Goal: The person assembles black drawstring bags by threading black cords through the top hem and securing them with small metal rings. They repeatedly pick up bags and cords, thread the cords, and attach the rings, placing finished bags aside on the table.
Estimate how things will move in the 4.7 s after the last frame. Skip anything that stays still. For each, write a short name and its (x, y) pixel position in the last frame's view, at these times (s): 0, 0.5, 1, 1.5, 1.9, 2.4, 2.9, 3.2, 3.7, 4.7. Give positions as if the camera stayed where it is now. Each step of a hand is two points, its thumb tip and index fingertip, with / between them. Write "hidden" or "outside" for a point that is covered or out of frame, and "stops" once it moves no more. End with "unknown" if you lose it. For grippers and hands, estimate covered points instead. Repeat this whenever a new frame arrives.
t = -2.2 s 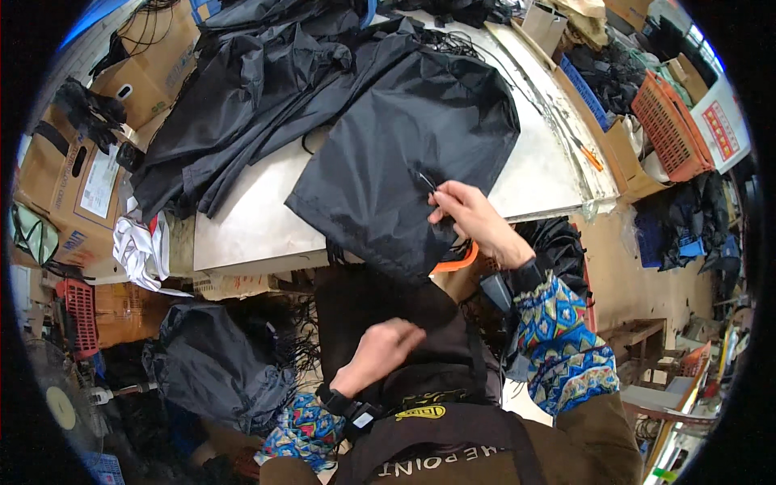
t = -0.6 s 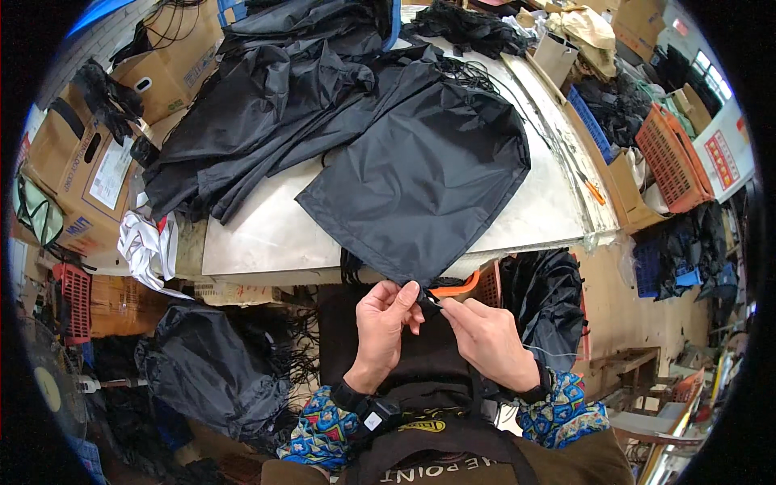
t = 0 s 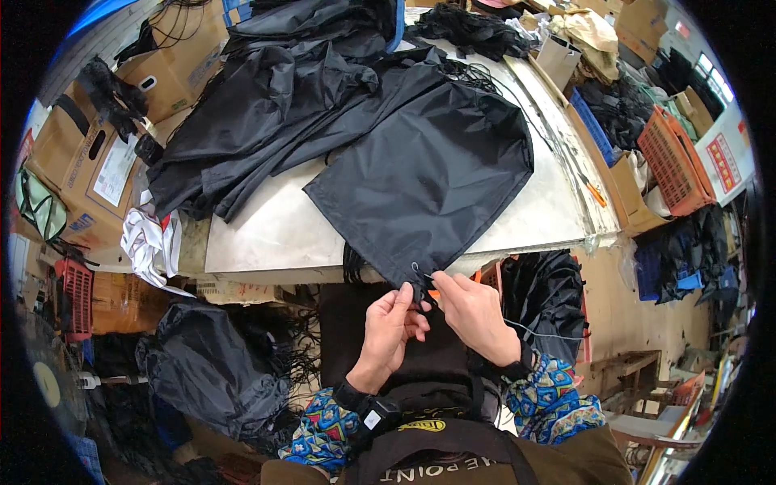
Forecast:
black nylon drawstring bag: (422, 179) (422, 178) (417, 171) (410, 170) (434, 189) (482, 189) (489, 176) (512, 202) (534, 200) (535, 159)
looped metal threading wire: (473, 309) (479, 323) (471, 317) (471, 295) (418, 271) (419, 231) (433, 153) (602, 137) hidden (598, 233)
black cord: (424, 275) (435, 299) (417, 291) (462, 279) (489, 315) (471, 296) (487, 240) (562, 187) (629, 238) (557, 181)
left hand: (408, 286)/(417, 297) (407, 282)/(411, 290) (394, 278)/(398, 291) (375, 252)/(380, 262) (464, 290)/(463, 303) (462, 278)/(462, 298) (465, 272)/(457, 266) (449, 264)/(436, 270) (458, 206)/(445, 164) (471, 215)/(468, 207)
right hand: (443, 289)/(441, 280) (452, 314)/(449, 303) (442, 311)/(437, 296) (551, 325)/(545, 315) (512, 317)/(506, 306) (478, 293)/(476, 289) (499, 263)/(499, 243) (623, 143)/(604, 148) unknown

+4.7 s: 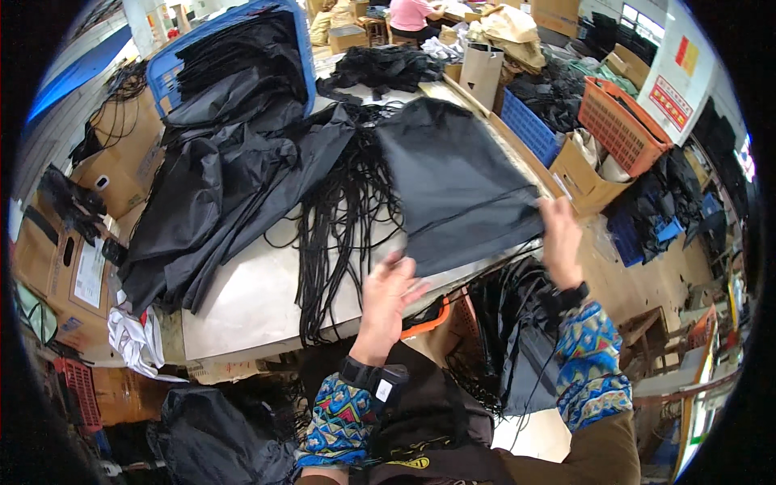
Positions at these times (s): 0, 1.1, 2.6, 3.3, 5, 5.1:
black nylon drawstring bag: (458, 188) (484, 166) stops
looped metal threading wire: (546, 236) (488, 253) (399, 324) (371, 324) (373, 365) (373, 365)
black cord: (479, 206) (433, 267) (445, 262) stops
black cord: hidden hidden (335, 323) (311, 361) stops
left hand: (404, 263)/(403, 254) (410, 321)/(408, 316) (328, 346)/(331, 334) (308, 384)/(315, 380) (311, 370)/(315, 362) (310, 370)/(314, 362)
right hand: (545, 224)/(540, 205) (449, 234)/(451, 232) (357, 341)/(344, 329) (364, 340)/(345, 319) (355, 373)/(343, 359) (356, 373)/(344, 360)

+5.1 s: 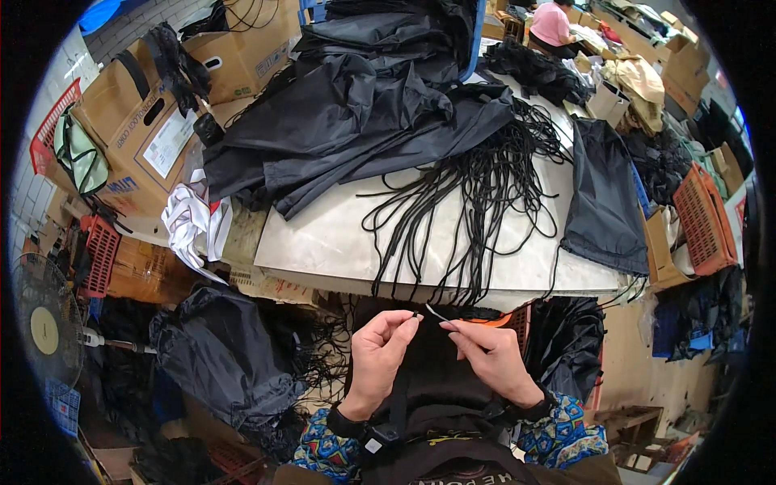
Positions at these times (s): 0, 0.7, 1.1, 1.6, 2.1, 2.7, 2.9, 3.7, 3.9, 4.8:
black nylon drawstring bag: (358, 127) (358, 127) (358, 127) (358, 127) (358, 127) (397, 210) (427, 252) (440, 216) (448, 214) (471, 221)
looped metal threading wire: (473, 339) (473, 342) (474, 342) (478, 407) (491, 339) (484, 274) (507, 287) (514, 243) (518, 239) (513, 349)
black cord: (417, 315) (418, 319) (420, 322) (402, 401) (447, 339) (448, 239) (453, 249) (477, 198) (486, 194) (484, 319)
left hand: (411, 324)/(417, 316) (416, 326)/(414, 320) (418, 332)/(425, 320) (419, 293)/(418, 287) (353, 191)/(355, 188) (436, 274)/(436, 266) (387, 311)/(370, 302) (414, 322)/(406, 316) (425, 323)/(412, 334) (456, 315)/(463, 321)
right hand: (452, 341)/(447, 324) (453, 344)/(445, 328) (455, 346)/(446, 331) (441, 422)/(427, 415) (461, 353)/(451, 350) (469, 269)/(459, 252) (477, 268)/(470, 254) (494, 218)/(491, 206) (500, 216)/(498, 204) (496, 340)/(497, 328)

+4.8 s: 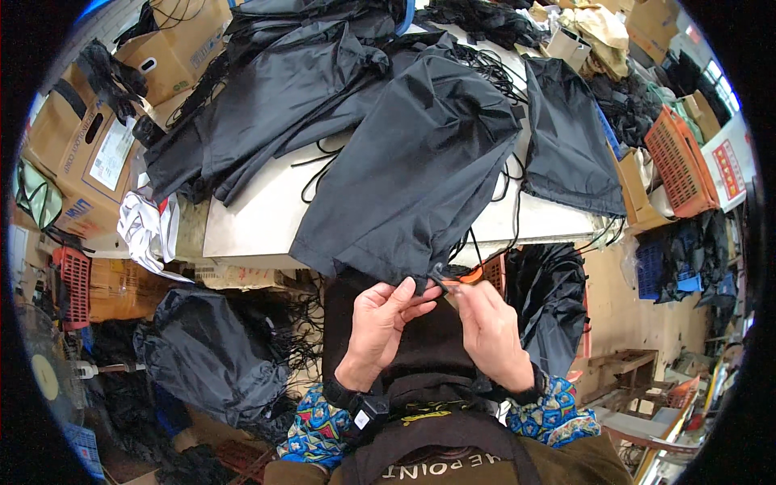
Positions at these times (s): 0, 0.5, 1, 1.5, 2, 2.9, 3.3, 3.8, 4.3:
black nylon drawstring bag: (412, 172) (413, 174) (387, 176) (355, 166) (409, 150) (410, 139) (418, 131) (419, 135) (425, 138)
looped metal threading wire: (479, 309) (497, 343) (412, 281) (359, 256) (335, 172) (657, 324) (530, 253) (487, 273) (512, 298)
black cord: (441, 279) (433, 302) (419, 284) (416, 289) (293, 140) (619, 302) (514, 225) (452, 235) (451, 255)
left hand: (409, 278)/(419, 283) (409, 276)/(411, 281) (336, 242)/(337, 265) (313, 221)/(334, 232) (422, 248)/(415, 259) (321, 226)/(329, 211) (434, 235)/(426, 224) (431, 234)/(431, 238) (432, 233)/(442, 238)
right hand: (458, 301)/(458, 288) (451, 321)/(456, 317) (473, 312)/(465, 282) (435, 301)/(430, 288) (437, 256)/(429, 263) (666, 298)/(665, 292) (500, 226)/(497, 216) (453, 244)/(450, 231) (463, 267)/(483, 209)

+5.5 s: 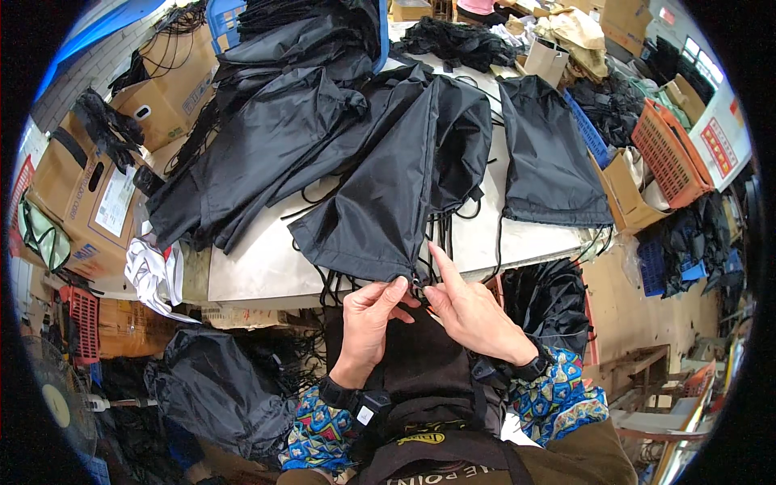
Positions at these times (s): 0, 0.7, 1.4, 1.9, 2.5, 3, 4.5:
black nylon drawstring bag: (394, 184) (393, 189) (376, 164) (377, 174) (431, 203) (466, 217) (343, 174)
looped metal threading wire: (467, 330) (463, 325) (421, 290) (392, 299) (351, 216) (546, 89) (435, 263)
black cord: (418, 291) (412, 292) (421, 287) (399, 301) (310, 176) (478, 162) (359, 214)
left hand: (400, 282)/(411, 284) (400, 290)/(405, 292) (358, 279)/(358, 294) (315, 260)/(320, 280) (425, 277)/(419, 293) (406, 270)/(402, 279) (356, 271)/(372, 268)
right hand: (432, 293)/(440, 242) (423, 295)/(424, 242) (489, 313)/(479, 297) (472, 327)/(462, 309) (440, 303)/(443, 308) (560, 108)/(532, 132) (402, 269)/(395, 233)

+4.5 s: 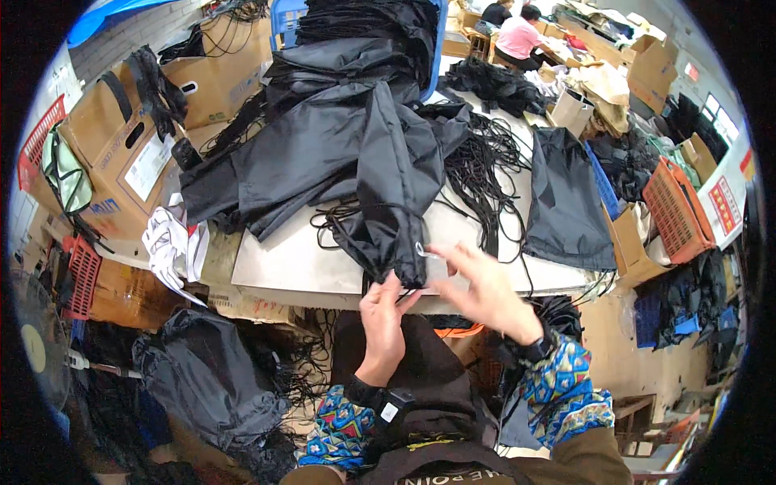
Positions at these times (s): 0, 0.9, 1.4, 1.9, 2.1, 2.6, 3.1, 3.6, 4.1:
black nylon drawstring bag: (566, 202) (566, 202) (566, 202) (560, 229) (568, 222) (572, 216) stops
black nylon drawstring bag: (390, 188) (419, 209) (395, 198) (386, 189) stops
looped metal threading wire: (467, 276) (478, 322) (541, 309) (521, 318) (548, 293) (511, 303) (490, 320) (510, 309) (454, 349)
black cord: (527, 274) (527, 274) (527, 264) (513, 283) hidden hidden hidden hidden hidden
black cord: (406, 224) (397, 256) (374, 267) (340, 246) stops
black cord: hidden hidden hidden hidden (482, 271) (466, 284) (442, 300) (393, 318) (403, 327)
left hand: (392, 276)/(405, 276) (370, 247)/(369, 238) (366, 274)/(350, 273) (478, 297)/(470, 283) (479, 294)/(471, 277) (460, 283)/(463, 283) (446, 313)/(448, 296) (357, 367)/(364, 386) (398, 332)/(402, 325)
right hand: (437, 278)/(436, 246) (464, 309)/(473, 267) (513, 286)/(519, 283) (503, 291)/(507, 289) (538, 267)/(538, 258) (474, 290)/(466, 272) (454, 320)/(449, 313) (501, 301)/(476, 302) (435, 337)/(422, 340)

